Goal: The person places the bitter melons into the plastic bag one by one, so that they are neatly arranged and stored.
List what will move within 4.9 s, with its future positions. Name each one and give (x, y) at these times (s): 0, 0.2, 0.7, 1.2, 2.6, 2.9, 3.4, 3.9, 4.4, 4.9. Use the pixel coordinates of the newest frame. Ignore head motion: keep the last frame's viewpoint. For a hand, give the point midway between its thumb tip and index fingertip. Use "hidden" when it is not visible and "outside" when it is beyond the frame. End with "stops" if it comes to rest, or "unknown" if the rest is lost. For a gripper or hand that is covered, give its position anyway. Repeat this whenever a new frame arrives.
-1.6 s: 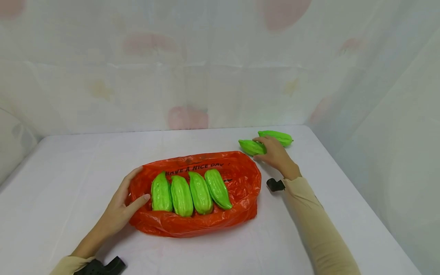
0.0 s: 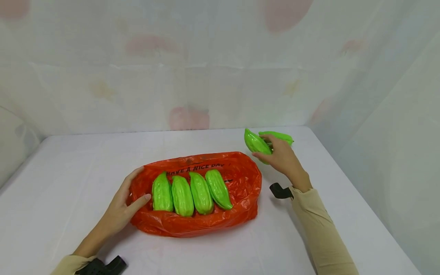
green bitter melon: (258, 145) (257, 145) (255, 144) (253, 143) (233, 158) (230, 165) (230, 175) (231, 176) (232, 179) (234, 181)
right hand: (253, 145) (251, 145) (248, 144) (245, 143) (225, 157) (221, 165) (220, 174) (222, 177) (225, 178) (228, 176)

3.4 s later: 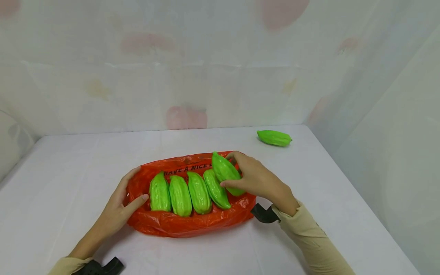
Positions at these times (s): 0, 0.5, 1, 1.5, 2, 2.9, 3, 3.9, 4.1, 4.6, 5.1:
green bitter melon: (228, 174) (229, 176) (230, 178) (233, 181) stops
right hand: (218, 174) (220, 176) (223, 178) (226, 175) (226, 176) (226, 175) (226, 174) (240, 155) (243, 151) (248, 147) (257, 141)

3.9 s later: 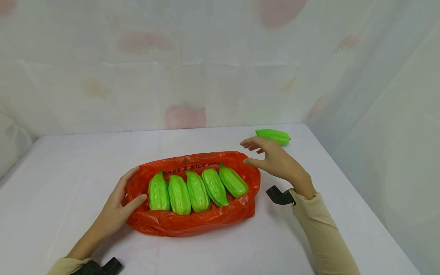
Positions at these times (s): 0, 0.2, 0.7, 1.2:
right hand: (239, 155) (241, 151) (246, 146) (256, 141)

